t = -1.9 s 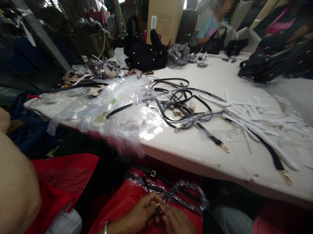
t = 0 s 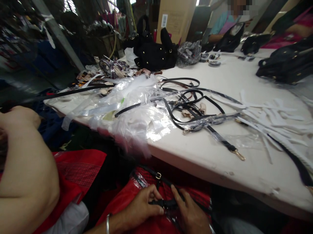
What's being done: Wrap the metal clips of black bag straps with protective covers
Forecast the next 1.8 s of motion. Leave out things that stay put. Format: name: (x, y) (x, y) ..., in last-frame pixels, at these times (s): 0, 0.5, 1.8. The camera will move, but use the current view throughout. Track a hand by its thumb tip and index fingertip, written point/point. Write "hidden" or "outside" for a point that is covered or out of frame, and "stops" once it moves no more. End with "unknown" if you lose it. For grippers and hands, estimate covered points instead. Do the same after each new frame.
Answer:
black strap with gold buckle: (164, 206) (165, 207) (163, 212)
left hand: (163, 213)/(159, 201) (164, 216)/(161, 204) (163, 222)/(164, 212)
right hand: (187, 208)/(173, 189) (184, 208)/(169, 191) (172, 217)/(167, 211)

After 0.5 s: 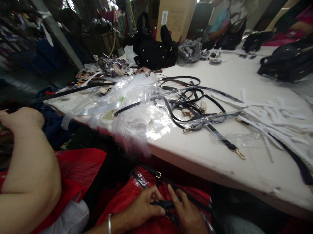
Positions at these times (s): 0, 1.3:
left hand: (164, 215)/(161, 203) (163, 221)/(164, 211)
right hand: (184, 207)/(169, 190) (172, 216)/(167, 210)

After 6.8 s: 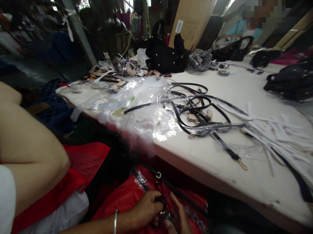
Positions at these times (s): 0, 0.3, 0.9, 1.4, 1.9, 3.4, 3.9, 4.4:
black strap with gold buckle: (163, 209) (169, 212) (168, 213) (168, 212) (168, 213) (168, 214) (167, 214) (162, 215)
left hand: (164, 207)/(164, 206) (169, 217)/(167, 219) (167, 212)/(163, 213) (167, 214)/(163, 213) (168, 214)/(164, 212) (166, 215)/(163, 213) (167, 217)/(164, 215) (163, 221)/(167, 212)

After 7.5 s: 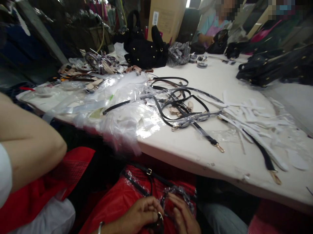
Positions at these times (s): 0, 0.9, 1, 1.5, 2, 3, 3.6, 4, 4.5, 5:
black strap with gold buckle: (160, 216) (163, 216) (163, 217) (169, 224) (164, 216) (177, 206) (174, 209) (172, 212) (172, 209) (180, 203)
left hand: (161, 217)/(162, 214) (163, 220)/(166, 216) (163, 222)/(166, 217) outside/(171, 225) (157, 229)/(164, 213) (175, 197)/(178, 202) (173, 195)/(169, 204) (172, 203)/(165, 202) (170, 208)/(165, 203) (165, 208)/(160, 200)

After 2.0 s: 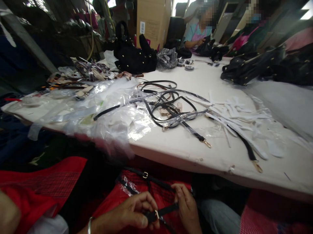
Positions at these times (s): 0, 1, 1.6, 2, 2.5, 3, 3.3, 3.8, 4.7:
black strap with gold buckle: (156, 215) (169, 204) (167, 207) (165, 211) (166, 208) (174, 201) (173, 201) (173, 209) (168, 206)
left hand: (148, 227)/(156, 212) (166, 194)/(170, 200) (165, 193)/(162, 203) (164, 201)/(158, 201) (163, 207)/(159, 202) (159, 207)/(154, 201) (160, 204)/(156, 201) (158, 211)/(156, 212) unknown
right hand: (177, 188)/(171, 190) (183, 187)/(182, 193) (182, 191)/(181, 197) (180, 192)/(179, 198) (182, 193)/(180, 198) (189, 193)/(186, 194) (190, 194)/(187, 195) (189, 194)/(187, 195) (183, 189)/(181, 193)

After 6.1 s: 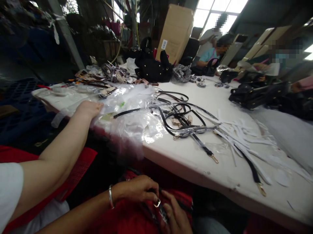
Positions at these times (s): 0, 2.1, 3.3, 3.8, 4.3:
black strap with gold buckle: (157, 203) hidden (161, 191) (158, 193) (158, 196)
left hand: (159, 201)/(161, 204) (186, 155)/(188, 155) (156, 194)/(158, 199) (160, 184)/(156, 191) (159, 185)/(156, 192)
right hand: (165, 206)/(160, 195) (194, 169)/(187, 166) (166, 181)/(161, 184) (163, 186)/(157, 185) (171, 181)/(164, 182)

